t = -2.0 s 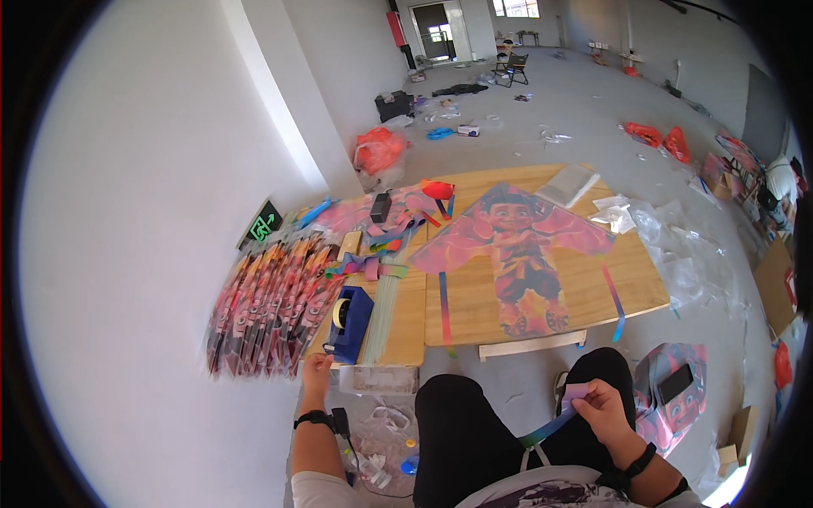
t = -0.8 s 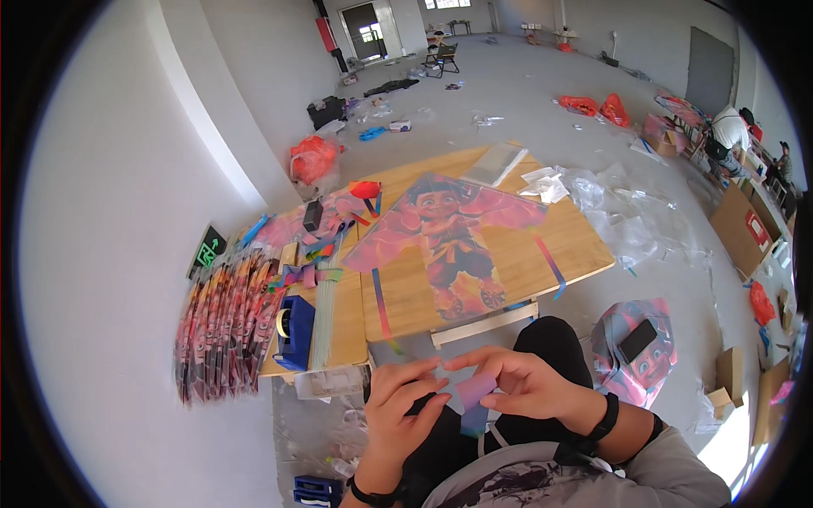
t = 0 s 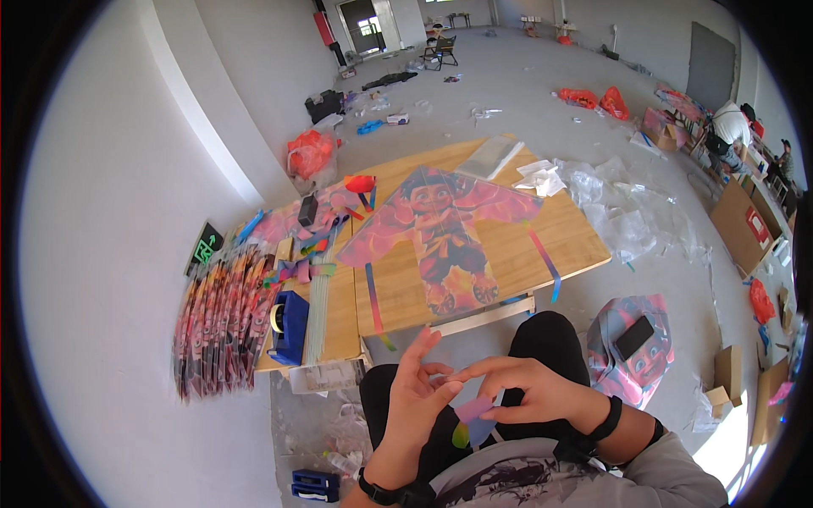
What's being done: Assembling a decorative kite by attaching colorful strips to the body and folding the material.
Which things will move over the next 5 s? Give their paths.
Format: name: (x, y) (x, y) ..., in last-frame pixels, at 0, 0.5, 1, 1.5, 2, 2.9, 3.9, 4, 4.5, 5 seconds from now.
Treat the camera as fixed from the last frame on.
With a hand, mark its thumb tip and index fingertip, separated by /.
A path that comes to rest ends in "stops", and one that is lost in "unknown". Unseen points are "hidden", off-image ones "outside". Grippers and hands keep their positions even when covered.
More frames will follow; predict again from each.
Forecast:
rainbow gradient tail ribbon: (475, 423) (477, 413) (472, 390) (474, 391) (492, 390) (478, 372) stops
piece of clear tape: hidden hidden (393, 316) (423, 321) (425, 328) (474, 317) stops
left hand: (455, 381)/(450, 360) (448, 382)/(441, 374) (447, 383)/(390, 319) (461, 384)/(414, 319) (425, 378)/(413, 324) (406, 339)/(472, 331) (388, 315)/(461, 316) (386, 313)/(458, 314) stops
right hand: (485, 413)/(492, 402) (491, 406)/(484, 398) (476, 384)/(480, 372) (478, 374)/(476, 363) (501, 369)/(502, 357) (485, 339)/(481, 332) stops

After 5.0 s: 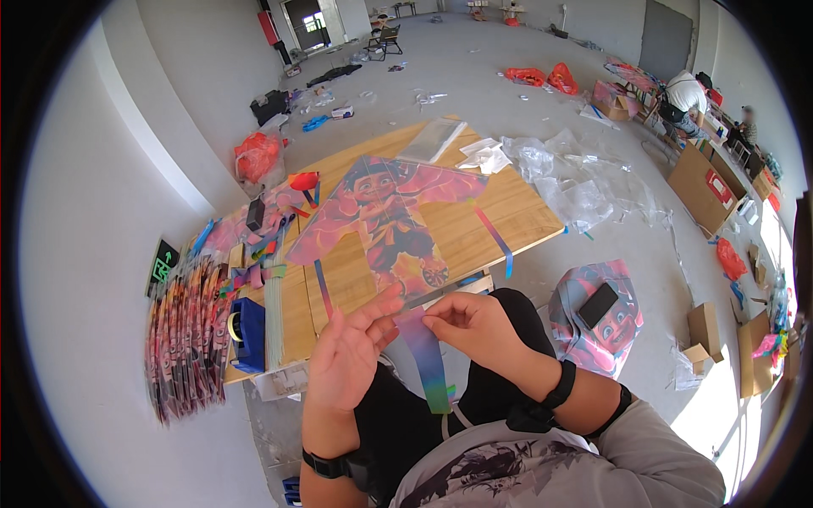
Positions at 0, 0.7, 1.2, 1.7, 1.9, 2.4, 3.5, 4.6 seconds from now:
rainbow gradient tail ribbon: (428, 358) (427, 360) (426, 360) (425, 360) (424, 362) (425, 364) (434, 355) (429, 323)
left hand: (329, 307)/(394, 298) (339, 305)/(389, 295) (350, 310)/(386, 295) (398, 331)/(384, 298) (404, 336)/(385, 293) (410, 346)/(388, 296) (413, 312)/(409, 310) (418, 290)/(413, 288)
right hand: (429, 324)/(427, 319) (426, 328)/(425, 320) (422, 338)/(418, 321) (420, 344)/(415, 328) (419, 342)/(414, 329) (419, 338)/(417, 333) (430, 343)/(433, 343) (435, 331)/(439, 338)

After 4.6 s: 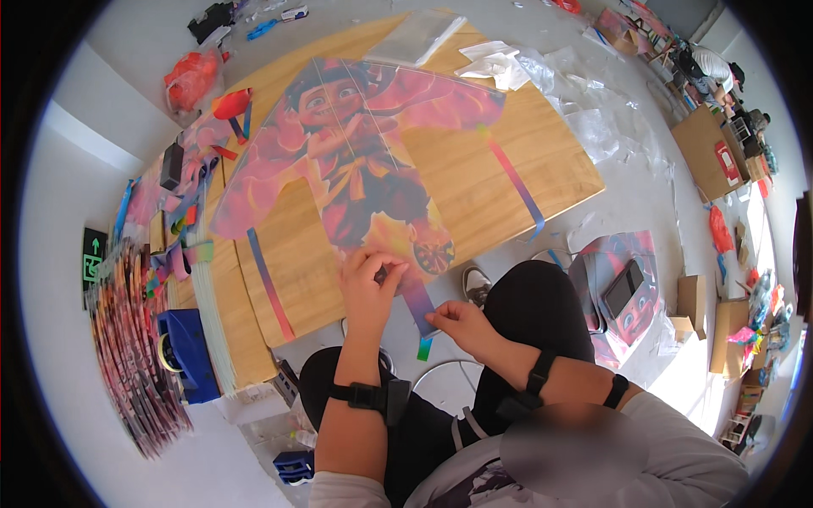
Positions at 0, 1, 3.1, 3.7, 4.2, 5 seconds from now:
left hand: (404, 268)/(397, 265) (404, 268)/(395, 265) (400, 262)/(387, 248) (377, 269)/(382, 259) (381, 307)/(407, 281) (381, 297)/(399, 269)
right hand: (427, 317)/(431, 323) (427, 315)/(431, 321) (426, 316)/(430, 323) (423, 315)/(425, 318) (419, 316)/(419, 310) (412, 321)/(413, 318)

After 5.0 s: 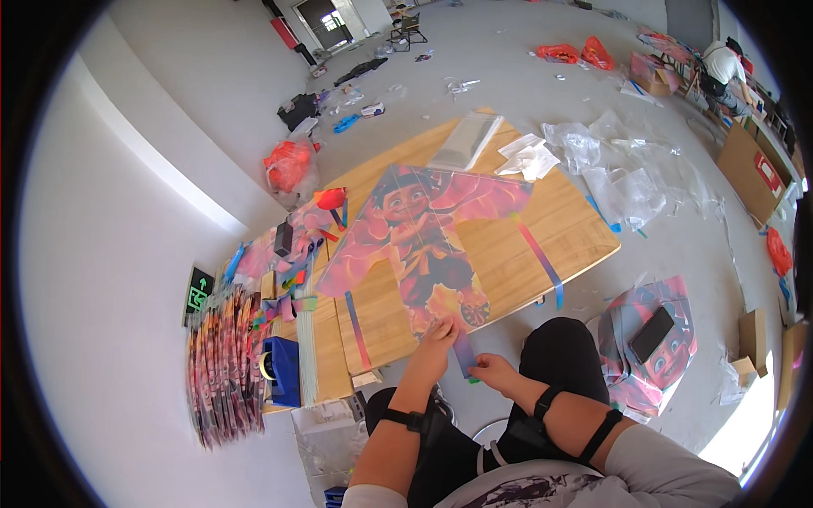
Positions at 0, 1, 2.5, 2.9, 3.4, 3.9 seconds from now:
rainbow gradient tail ribbon: (464, 354) (466, 354) (472, 361) (476, 366) (475, 393) (468, 406)
left hand: (440, 348)/(456, 328) (446, 351)/(452, 324) (437, 340)/(433, 321) (483, 395)/(478, 378) (461, 428)/(469, 389) (430, 378)/(415, 337)
right hand: (466, 371)/(467, 369) (469, 369)/(473, 374) (478, 377)/(473, 379) (478, 365)/(475, 364) (488, 351)/(480, 363) (504, 456)/(486, 456)

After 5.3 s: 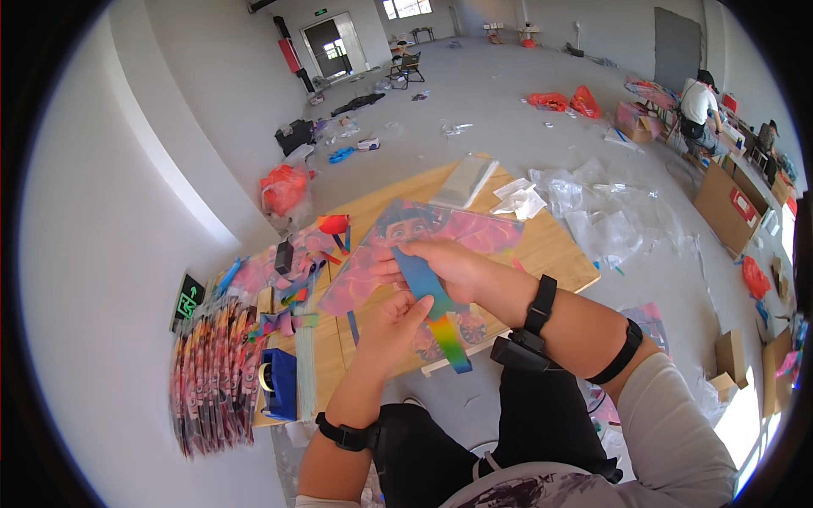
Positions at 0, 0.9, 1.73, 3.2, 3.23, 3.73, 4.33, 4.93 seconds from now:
rainbow gradient tail ribbon: (434, 305) (408, 263) (426, 286) (431, 304) (430, 304) (429, 303) (432, 300) (427, 309)
left hand: (428, 302)/(431, 303) (374, 159)/(375, 165) (410, 250)/(409, 256) (442, 343)/(431, 318) (441, 346)/(432, 320) (449, 357)/(434, 330) (440, 346)/(437, 325) (398, 266)/(385, 262)
right hand: (397, 244)/(376, 258) (471, 337)/(467, 339) (464, 365)/(453, 355) (476, 355)/(461, 349) (476, 355)/(461, 349) (474, 349)/(460, 338) (476, 358)/(461, 349) (472, 362)/(458, 354)

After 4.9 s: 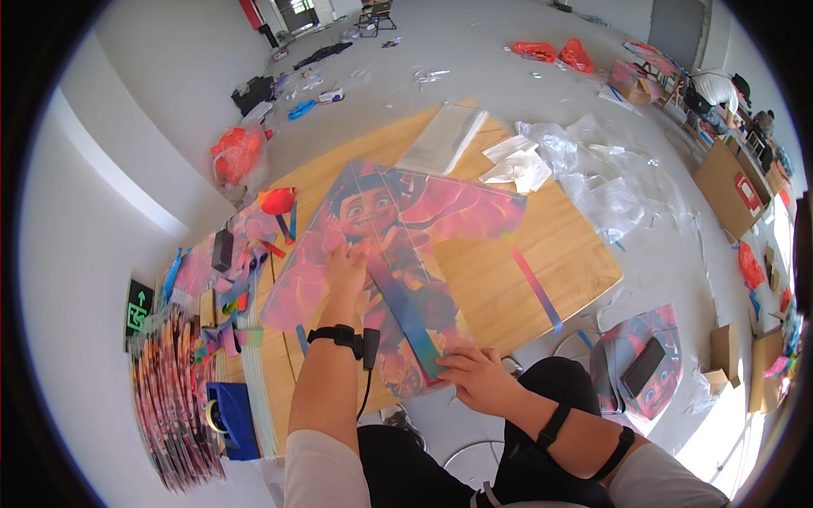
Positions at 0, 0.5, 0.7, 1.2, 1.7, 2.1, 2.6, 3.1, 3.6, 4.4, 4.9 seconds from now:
left hand: (363, 251)/(347, 246) (373, 243)/(372, 246) (375, 243)/(372, 246) (377, 239)/(374, 245) (372, 240)/(370, 244) (375, 239)/(372, 242) (390, 304)/(387, 294) (415, 394)/(412, 369) (423, 384)/(421, 363) (427, 386)/(428, 369) (425, 386)/(428, 370)
right hand: (462, 387)/(445, 378) (463, 391)/(446, 379) (460, 393)/(443, 378) (459, 394)/(440, 379) (457, 395)/(438, 379) (457, 396)/(438, 384) (460, 389)/(441, 376) (462, 370)/(447, 351) (467, 365)/(447, 345) (459, 372)/(445, 360) (457, 373)/(443, 362)

